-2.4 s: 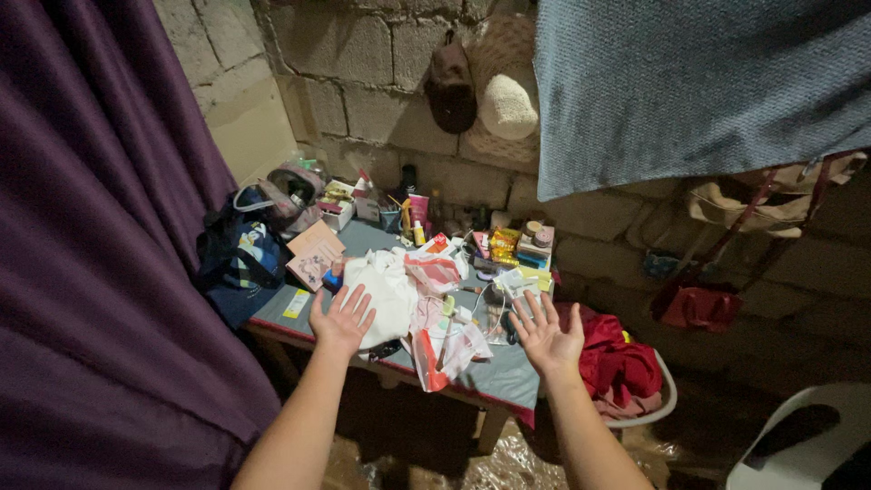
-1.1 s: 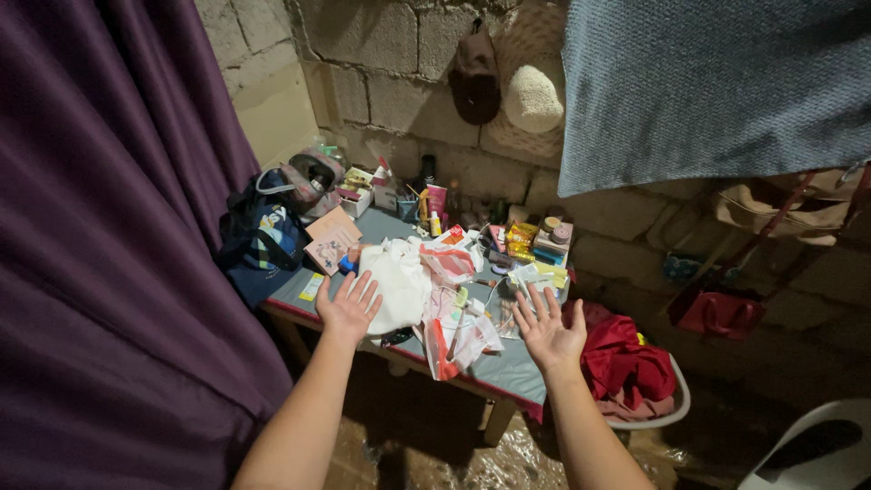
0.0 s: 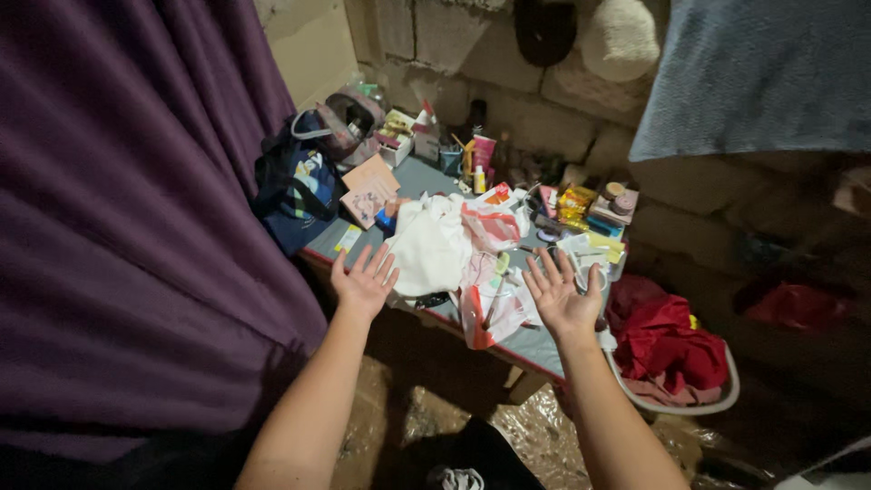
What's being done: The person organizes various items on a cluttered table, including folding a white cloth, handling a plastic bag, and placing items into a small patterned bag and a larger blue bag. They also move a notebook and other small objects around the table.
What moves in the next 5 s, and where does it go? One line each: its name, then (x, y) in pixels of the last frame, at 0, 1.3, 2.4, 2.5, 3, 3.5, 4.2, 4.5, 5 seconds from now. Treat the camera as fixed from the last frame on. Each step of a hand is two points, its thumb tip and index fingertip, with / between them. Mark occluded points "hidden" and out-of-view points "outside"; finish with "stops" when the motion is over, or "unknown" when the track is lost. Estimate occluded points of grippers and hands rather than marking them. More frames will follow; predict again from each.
white cloth: (430, 246) (417, 254) (418, 236) (424, 240) (405, 268) (373, 240) (356, 265) (372, 259) (367, 248)
pale pink garment: (479, 271) (479, 271) (479, 271) (479, 271) (479, 271) (479, 271) (436, 272) (443, 252) hidden
left hand: (341, 251)/(370, 244) (374, 239)/(382, 242) (388, 239)/(416, 246) (395, 239)/(416, 244) (380, 247)/(395, 256) (358, 251)/(364, 252) (342, 256)/(346, 256) (363, 251)/(366, 249) (374, 233)/(386, 238)
right hand: (599, 264)/(557, 249) (422, 278)/(435, 279) (452, 247)/(441, 242) (460, 262)/(451, 256) (444, 255)/(434, 252) (397, 213)/(383, 218) (439, 292)/(443, 278) (433, 255)/(440, 242) (398, 244)/(381, 240)

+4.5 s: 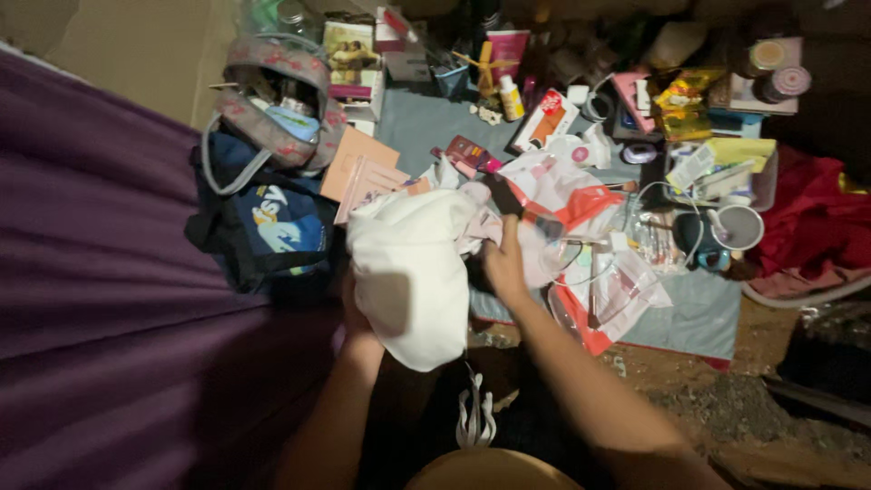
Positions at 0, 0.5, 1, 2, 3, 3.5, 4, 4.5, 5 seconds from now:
white cloth: (411, 276) (398, 281) (404, 270) (518, 281) (678, 395) outside outside stops
pale pink garment: (506, 238) hidden hidden hidden hidden outside outside stops
red and white plastic bag: (565, 195) (565, 195) (565, 195) (565, 195) (565, 195) (565, 195) (565, 195) (565, 195) (500, 203)
left hand: (393, 270)/(393, 256) (406, 261)/(422, 251) (391, 263)/(406, 255) (470, 254)/(475, 257) (805, 368)/(778, 324) (610, 324)/(600, 316) (618, 314)/(617, 315) (521, 288)/(525, 286) (508, 249)/(490, 197)
right hand: (490, 243)/(494, 220) (438, 248)/(411, 247) (504, 237)/(500, 200) (601, 310)/(572, 278) outside/(867, 440) outside (733, 352)/(708, 352) (637, 276)/(638, 253) (535, 255)/(528, 241)

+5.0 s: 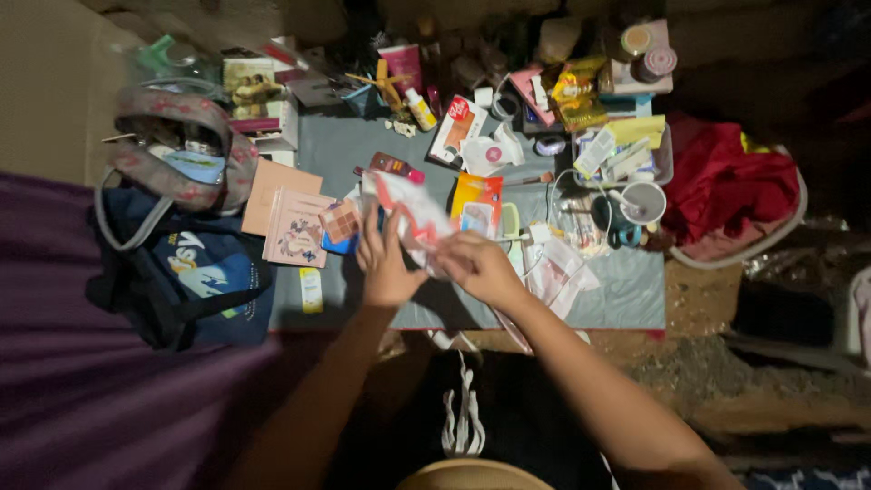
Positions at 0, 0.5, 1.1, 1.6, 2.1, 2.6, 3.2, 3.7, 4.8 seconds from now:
red and white plastic bag: (408, 218) (410, 241) (406, 252) (486, 306) (496, 263) (495, 268) (546, 262) (492, 247) (555, 259)
red and white plastic bag: (553, 280) (542, 274) (571, 223) (573, 236) (549, 271) (574, 261) (584, 268) (512, 245) (566, 261)
left hand: (428, 261)/(397, 214) (405, 246)/(377, 241) (385, 269)/(378, 269) (458, 275)/(467, 267) (511, 268)/(491, 246) (489, 272)/(484, 264) (560, 260)/(541, 236) (461, 243)/(456, 231) (526, 248)/(534, 240)
right hand: (452, 264)/(444, 251) (520, 329)/(534, 300) (641, 205)/(628, 203) (625, 226)/(596, 222) (555, 294)/(544, 273) (607, 265)/(590, 266) (588, 281)/(569, 267) (567, 306)/(559, 282) (575, 262)/(565, 252)

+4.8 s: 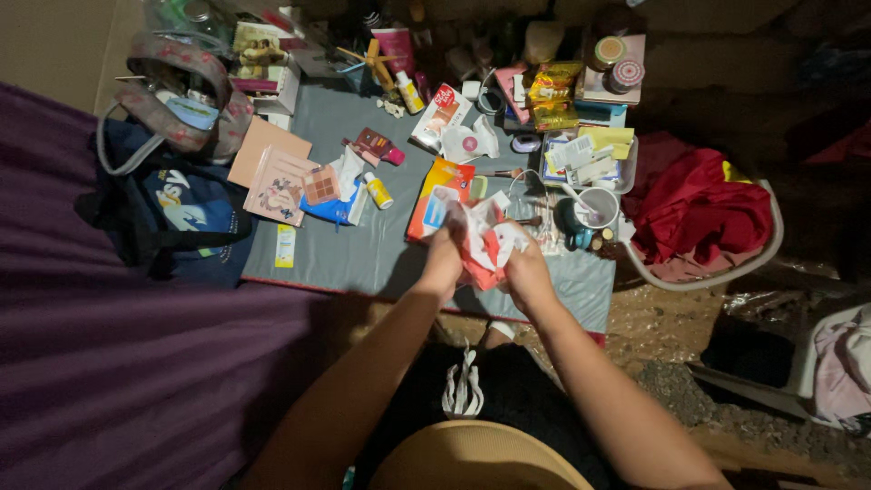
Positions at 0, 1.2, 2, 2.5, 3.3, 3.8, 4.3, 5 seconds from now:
red and white plastic bag: (483, 242) (515, 222) (464, 196) (348, 210) (368, 219) (356, 206) (401, 238) (627, 354)
red and white plastic bag: (493, 245) (515, 224) (493, 217) hidden hidden hidden hidden hidden
left hand: (460, 228)/(471, 223) (515, 274)/(509, 236) (402, 197)/(398, 193) (361, 207)/(360, 195) (358, 230)/(369, 242) (384, 184)/(397, 206) (434, 215)/(424, 177) (401, 229)/(404, 230)
right hand: (494, 243)/(488, 234) (479, 250)/(480, 237) (445, 225)/(447, 212) (346, 254)/(344, 240) (414, 199)/(418, 206) (383, 195)/(405, 200) (419, 232)/(424, 229) (671, 350)/(683, 367)

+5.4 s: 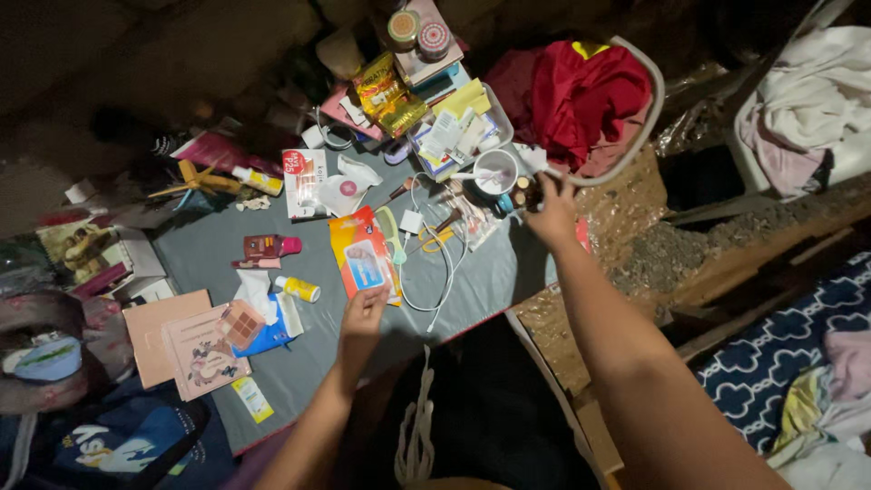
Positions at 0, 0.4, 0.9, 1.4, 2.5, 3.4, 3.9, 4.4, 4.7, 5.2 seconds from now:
red and white plastic bag: (581, 234) (581, 234) (581, 234) (581, 234) (586, 277) (677, 340) (720, 304) (670, 236) (625, 207) hidden
small brown bottles: (525, 192) (526, 197) (601, 253) (662, 322) (647, 334) hidden hidden hidden hidden hidden
left hand: (382, 297)/(381, 292) (370, 325)/(370, 318) (440, 316)/(444, 306) (569, 338)/(563, 340) (556, 298)/(559, 297) (645, 353)/(650, 349) (663, 319)/(667, 307) (624, 343)/(622, 323) (554, 338)/(551, 321) (468, 312)/(469, 298)
right hand: (521, 215)/(542, 173) (519, 211)/(518, 192) (603, 235)/(602, 232) (644, 313)/(642, 309) (626, 350)/(619, 344) (617, 355)/(610, 351) (684, 342)/(678, 333) (668, 252)/(660, 241) (625, 239)/(629, 226) (537, 231)/(533, 234)

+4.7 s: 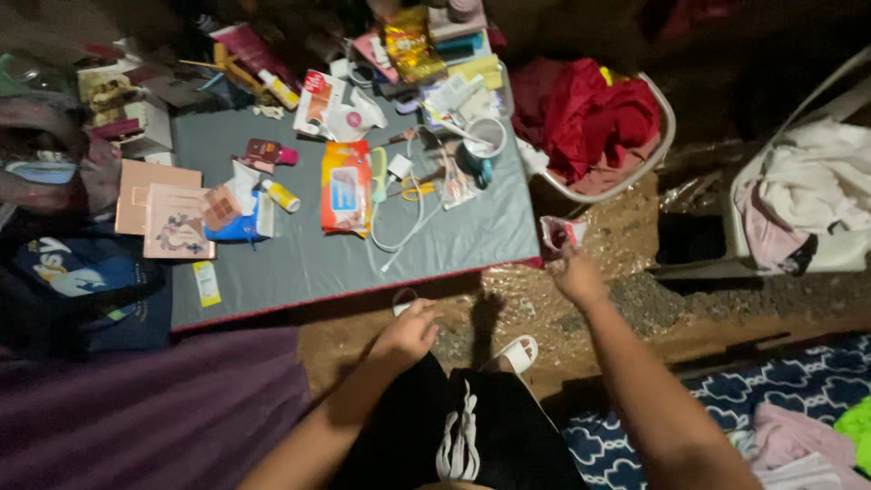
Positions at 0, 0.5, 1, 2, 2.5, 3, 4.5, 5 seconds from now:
teal mug with spoon: (482, 142) (482, 142) (496, 147) (527, 194) (536, 201) stops
dark-handled makeup brush: (429, 181) (429, 181) (429, 181) (429, 181) (443, 162) (431, 148) (416, 123) (353, 126)
pink makeup brush: (400, 137) (400, 137) (400, 137) (400, 137) (400, 137) (400, 137) (461, 148) (407, 138)
white wrapper with pink circle: (357, 114) (357, 114) (357, 114) (357, 114) (357, 114) (357, 114) (393, 116) (338, 147)
left hand: (436, 329)/(440, 314) (360, 275)/(367, 265) (340, 312)/(365, 301) (529, 224)/(515, 218) (416, 240)/(414, 241) (409, 179)/(411, 169) (401, 126)/(401, 120) (366, 173)/(373, 167)
right hand: (552, 267)/(563, 257) (467, 230)/(465, 233) (504, 165)/(528, 171) (540, 198)/(540, 196) (459, 186)/(459, 180) (441, 176)/(450, 172) (440, 146)/(446, 146) (382, 138)/(392, 156)

